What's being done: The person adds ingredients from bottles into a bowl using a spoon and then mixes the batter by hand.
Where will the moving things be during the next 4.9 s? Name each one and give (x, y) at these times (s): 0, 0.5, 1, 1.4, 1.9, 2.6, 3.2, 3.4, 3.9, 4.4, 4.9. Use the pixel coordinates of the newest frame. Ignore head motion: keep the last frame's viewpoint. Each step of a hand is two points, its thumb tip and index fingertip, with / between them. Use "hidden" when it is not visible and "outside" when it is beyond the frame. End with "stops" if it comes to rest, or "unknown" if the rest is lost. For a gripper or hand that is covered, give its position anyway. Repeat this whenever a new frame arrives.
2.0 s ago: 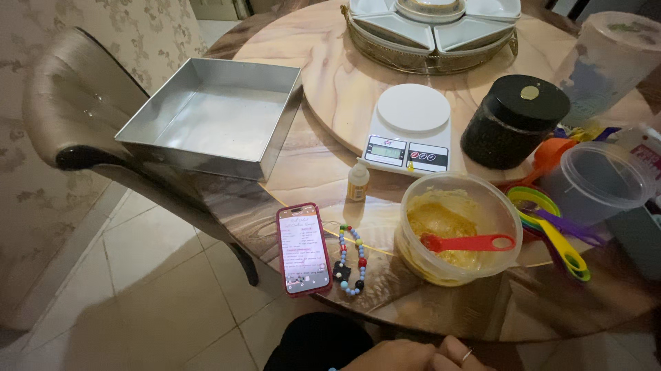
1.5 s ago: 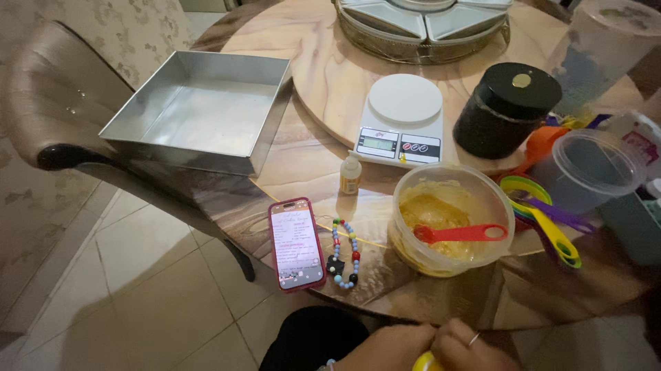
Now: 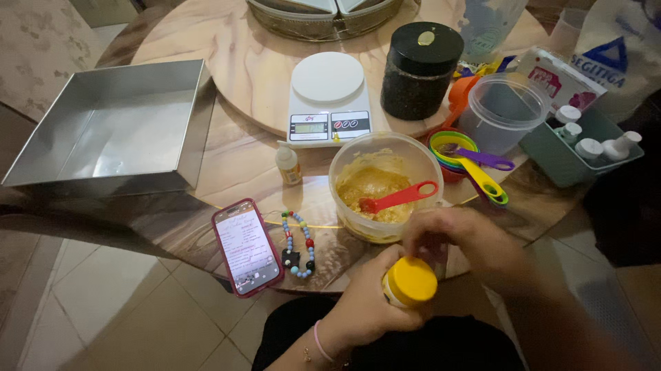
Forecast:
small shaker bottle with yellow lid and dark blue label: (407, 283) (393, 270) (393, 276) (394, 279) (397, 277) (406, 283) (408, 283) (402, 284) (337, 287) (332, 258) (316, 263)
purple measuring spoon: (479, 157) (479, 157) (479, 157) (479, 157) (479, 157) (479, 157) (479, 157) (479, 157) (471, 148) (466, 137) (471, 147)
left hand: (424, 317)/(422, 264) (413, 281)/(390, 255) (413, 286)/(391, 257) (419, 301)/(394, 261) (424, 291)/(390, 251) (424, 300)/(387, 245) (424, 306)/(386, 245) (421, 308)/(383, 243) (360, 306)/(317, 268) (312, 277)/(328, 238) (286, 262)/(329, 246)
right hand: (432, 242)/(414, 260) (412, 286)/(390, 244) (410, 275)/(385, 248) (433, 271)/(403, 242) (408, 316)/(410, 272) (406, 320)/(414, 262) (406, 319)/(416, 258) (404, 316)/(398, 256) (465, 164)/(485, 166) (479, 153)/(480, 150) (480, 163)/(478, 143)

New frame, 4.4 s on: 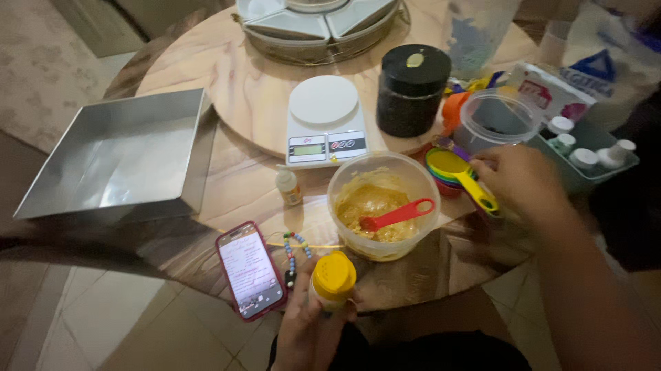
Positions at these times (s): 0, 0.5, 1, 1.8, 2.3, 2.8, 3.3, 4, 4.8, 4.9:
small shaker bottle with yellow lid and dark blue label: (333, 281) (318, 286) (290, 238) (338, 200) (356, 198) (359, 188) (367, 192) (367, 183) (361, 188) (361, 184)
purple measuring spoon: (461, 154) (467, 163) (453, 180) (421, 209) (427, 208) (422, 207) (423, 204) (425, 202) stops
left hand: (313, 302)/(328, 260) (288, 286)/(330, 268) (282, 260)/(298, 218) (321, 209)/(336, 183) (340, 199)/(364, 187) (336, 187)/(371, 179) (345, 191)/(379, 184) (345, 180)/(381, 172) (340, 188)/(377, 181) (339, 186)/(374, 175)
right hand: (474, 169)/(476, 166) (476, 178)/(473, 159) (483, 194)/(472, 179) (446, 206)/(437, 204) (448, 205)/(439, 205) (444, 204)/(437, 204) (443, 202)/(435, 202) stops

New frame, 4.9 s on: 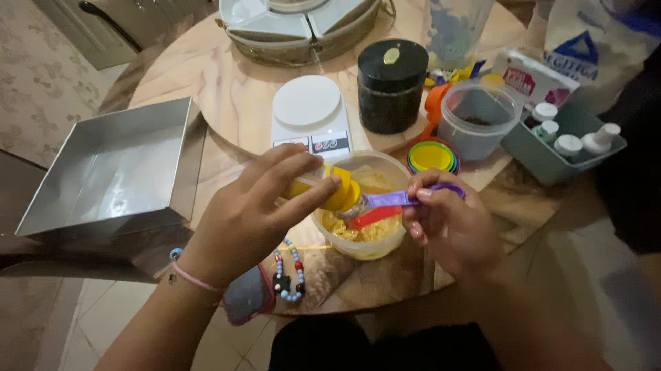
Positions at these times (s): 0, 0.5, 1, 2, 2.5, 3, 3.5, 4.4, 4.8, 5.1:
small shaker bottle with yellow lid and dark blue label: (324, 189) (324, 186) (326, 186) (325, 188) (319, 188) (280, 191) (294, 282) (295, 280) (340, 270) (379, 283)
purple measuring spoon: (393, 198) (396, 200) (396, 199) (395, 198) (395, 198) (394, 196) (387, 201) (402, 179) (396, 182) (396, 182)
left hand: (305, 191)/(335, 180) (307, 197)/(335, 184) (308, 192)/(337, 182) (305, 193)/(336, 183) (299, 192)/(331, 183) (299, 211)/(272, 174) (310, 298)/(283, 262) (317, 306)/(286, 256) (358, 289)/(338, 244) (393, 311)/(376, 254)
right hand: (419, 196)/(412, 197) (419, 198)/(413, 196) (419, 197)/(413, 198) (417, 195)/(410, 196) (415, 195)/(410, 196) (415, 198)/(408, 192) (401, 223)/(389, 208) (409, 167)/(409, 163) (362, 294)/(348, 239) (389, 318)/(386, 296)

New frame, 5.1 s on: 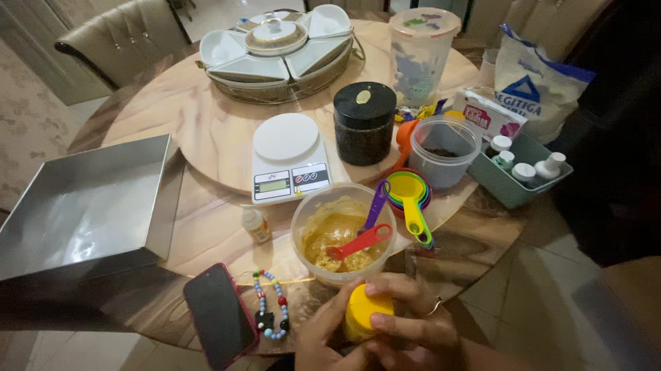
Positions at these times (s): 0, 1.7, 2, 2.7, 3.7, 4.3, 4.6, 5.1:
small shaker bottle with yellow lid and dark blue label: (367, 312) (478, 112) (466, 113) hidden (472, 142) stops
small shaker bottle with yellow lid and teal label: (453, 117) hidden hidden (478, 139) (353, 283) (367, 276) (357, 265) (270, 261)
right hand: (379, 347)/(375, 325) (476, 132)/(466, 122) (468, 117)/(457, 115) (502, 149)/(485, 109) (363, 302)/(347, 259) (393, 215)/(379, 195) (372, 200)/(369, 185) (370, 204)/(371, 191)

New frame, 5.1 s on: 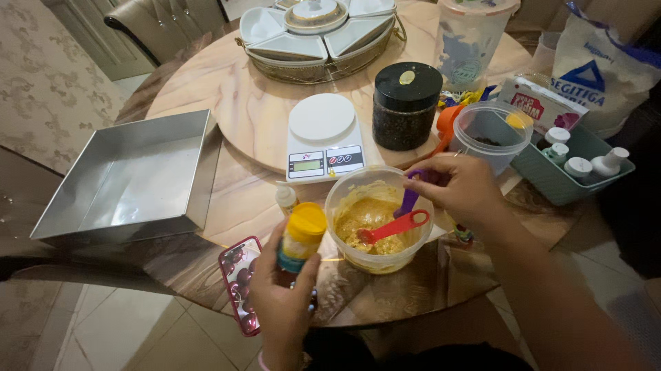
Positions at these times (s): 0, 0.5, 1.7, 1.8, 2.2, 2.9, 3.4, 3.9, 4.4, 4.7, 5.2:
small shaker bottle with yellow lid and teal label: (302, 238) (299, 248) (343, 204) (351, 202) (368, 197) (376, 197) (375, 189) (371, 190) (368, 185) (369, 195) (369, 184)
purple measuring spoon: (410, 196) (415, 194) (424, 202) (425, 203) (424, 201) (427, 198) (427, 193) (424, 195) (420, 197) stops
left hand: (316, 256)/(285, 222) (318, 257)/(281, 224) (336, 205)/(356, 194) (344, 207)/(366, 197) (356, 207)/(386, 200) (357, 203)/(391, 196) (361, 203)/(398, 198) (362, 202)/(394, 194) (360, 198)/(391, 185) (353, 205)/(389, 194) (355, 203)/(389, 191)
right hand: (405, 186)/(406, 174) (414, 180)/(413, 162) (448, 187)/(448, 184) (448, 187)/(448, 185) (448, 185)/(450, 185) (448, 183)/(450, 181) (448, 181)/(449, 180) (447, 181)/(446, 181) (443, 184)/(443, 183) stops

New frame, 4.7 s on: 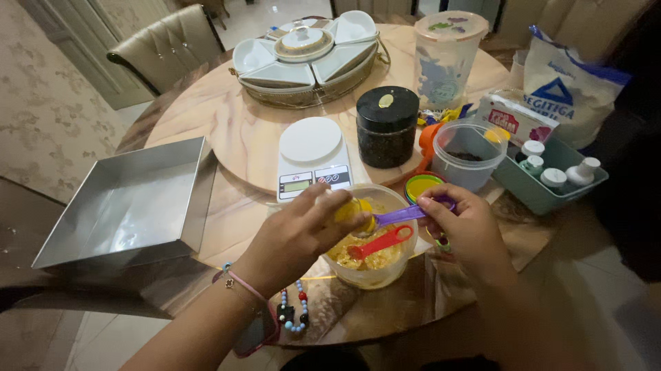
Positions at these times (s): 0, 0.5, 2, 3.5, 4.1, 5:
small shaker bottle with yellow lid and teal label: (347, 213) (347, 203) (330, 194) (300, 292) (310, 296) (333, 282)
purple measuring spoon: (403, 213) (403, 215) (401, 220) (380, 239) (375, 237) (382, 236)
left hand: (333, 223)/(365, 212) (334, 221)/(365, 209) (333, 214)/(354, 201) (317, 306)/(288, 267) (328, 317)/(301, 278) (349, 298)/(324, 260)
right hand: (422, 200)/(422, 198) (422, 201)/(421, 200) (419, 205)/(417, 204) (421, 268)/(405, 255) (423, 257)/(401, 243) (433, 258)/(411, 243)

